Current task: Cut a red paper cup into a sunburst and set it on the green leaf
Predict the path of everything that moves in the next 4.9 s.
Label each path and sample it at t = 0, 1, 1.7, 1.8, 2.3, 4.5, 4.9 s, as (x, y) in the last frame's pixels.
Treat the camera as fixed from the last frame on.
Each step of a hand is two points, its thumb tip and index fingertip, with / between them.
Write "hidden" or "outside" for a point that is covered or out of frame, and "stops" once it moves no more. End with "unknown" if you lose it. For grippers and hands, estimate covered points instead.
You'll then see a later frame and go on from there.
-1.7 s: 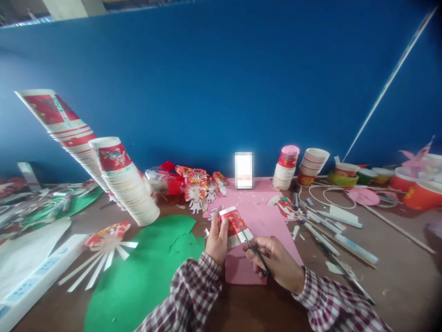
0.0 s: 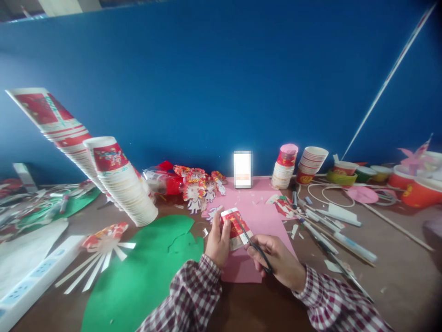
red and white paper cup: (236, 228) (220, 219) (218, 219) (220, 219) (223, 221) hidden (225, 221)
black-handled scissors: (256, 247) (251, 253) (249, 254) (250, 254) (251, 254) (251, 253) (249, 250)
left hand: (229, 220)/(225, 209) (210, 212)/(212, 205) (208, 210)/(212, 204) (210, 211)/(213, 205) (215, 212)/(215, 206) unknown
right hand: (248, 250)/(247, 253) (246, 260)/(246, 259) stops

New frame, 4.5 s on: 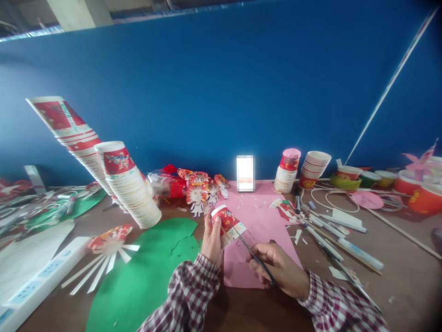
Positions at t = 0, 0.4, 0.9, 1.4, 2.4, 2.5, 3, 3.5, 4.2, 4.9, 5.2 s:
red and white paper cup: hidden (229, 225) (231, 227) (232, 227) (235, 228) (235, 229) (235, 229) (238, 230) stops

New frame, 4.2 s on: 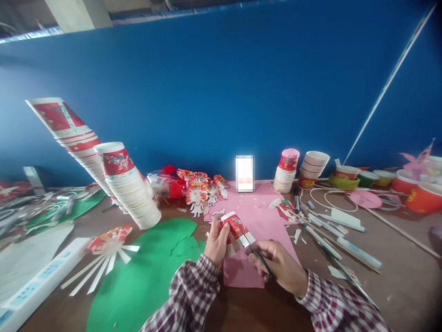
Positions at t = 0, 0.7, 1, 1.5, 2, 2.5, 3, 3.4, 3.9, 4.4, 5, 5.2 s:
red and white paper cup: (238, 231) (238, 234) (239, 233) (239, 233) (238, 234) (223, 224) (219, 224) (219, 225) (224, 227) (227, 229) stops
black-handled scissors: (256, 252) (257, 252) (258, 252) (258, 252) (260, 252) (255, 262) (252, 263) (252, 263) (253, 260) stops
left hand: (227, 223)/(225, 215) (230, 224)/(230, 216) (231, 224)/(231, 217) (231, 225)/(231, 218) (230, 226)/(231, 219) (213, 213)/(216, 211) (211, 213)/(211, 210) (211, 212)/(213, 211) (216, 214)/(216, 212) (221, 216)/(218, 213) stops
right hand: (249, 258)/(247, 257) (251, 258)/(248, 258) (250, 257)/(248, 257) (252, 256)/(250, 259) (252, 257)/(252, 260) (251, 271)/(251, 269) (250, 275)/(249, 273) (249, 272)/(249, 269) (250, 269)/(249, 266) stops

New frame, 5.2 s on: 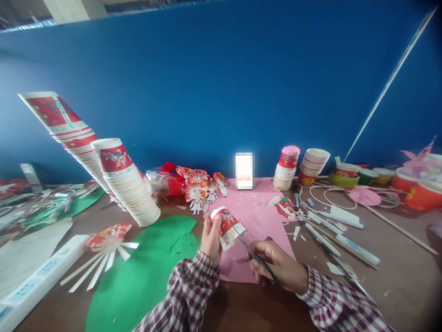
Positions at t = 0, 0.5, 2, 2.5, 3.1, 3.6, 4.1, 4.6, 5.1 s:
left hand: (221, 213)/(219, 210) (219, 213)/(218, 209) (212, 213)/(220, 208) (214, 214)/(217, 209) (214, 213)/(215, 210) (218, 216)/(218, 211) unknown

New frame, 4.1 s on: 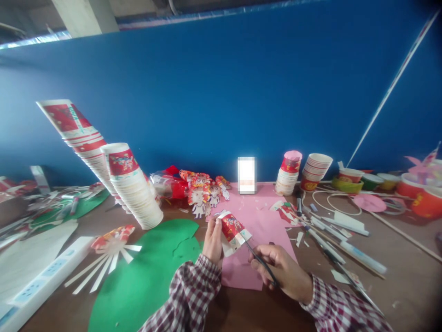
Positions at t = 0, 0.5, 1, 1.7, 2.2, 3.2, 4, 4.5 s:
red and white paper cup: (233, 232) (233, 232) (236, 233) (239, 235) (238, 235) (240, 237) (230, 226) (235, 219)
black-handled scissors: (256, 256) (256, 256) (258, 256) (260, 256) (261, 255) (261, 253) (261, 250) (269, 236)
right hand: (251, 264)/(251, 264) (250, 264)/(249, 262) (253, 260)/(249, 262) (252, 261)/(250, 261) (254, 260)/(251, 263) (254, 257)/(253, 263) (261, 255)/(256, 258) (259, 241)/(259, 230)

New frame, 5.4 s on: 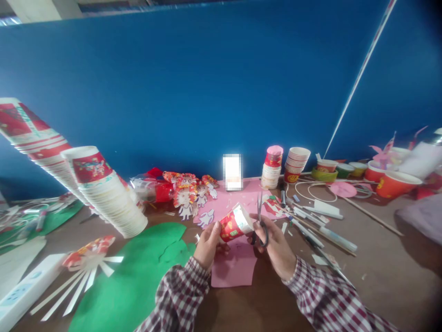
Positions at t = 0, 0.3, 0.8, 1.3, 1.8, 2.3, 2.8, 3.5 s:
red and white paper cup: (235, 223) (235, 222) (234, 227) (233, 233) (230, 232) (234, 237) (235, 238) (227, 233)
left hand: (220, 221)/(226, 225) (225, 226)/(220, 210) (217, 221)/(217, 210) (217, 223)/(218, 211) (217, 223)/(219, 213) (219, 221)/(224, 219) stops
right hand: (255, 223)/(251, 216) (254, 223)/(252, 218) (249, 231)/(252, 218) (251, 231)/(253, 219) (252, 233)/(251, 220) (255, 231)/(254, 219) (255, 234)/(252, 222) (247, 235)/(249, 220)

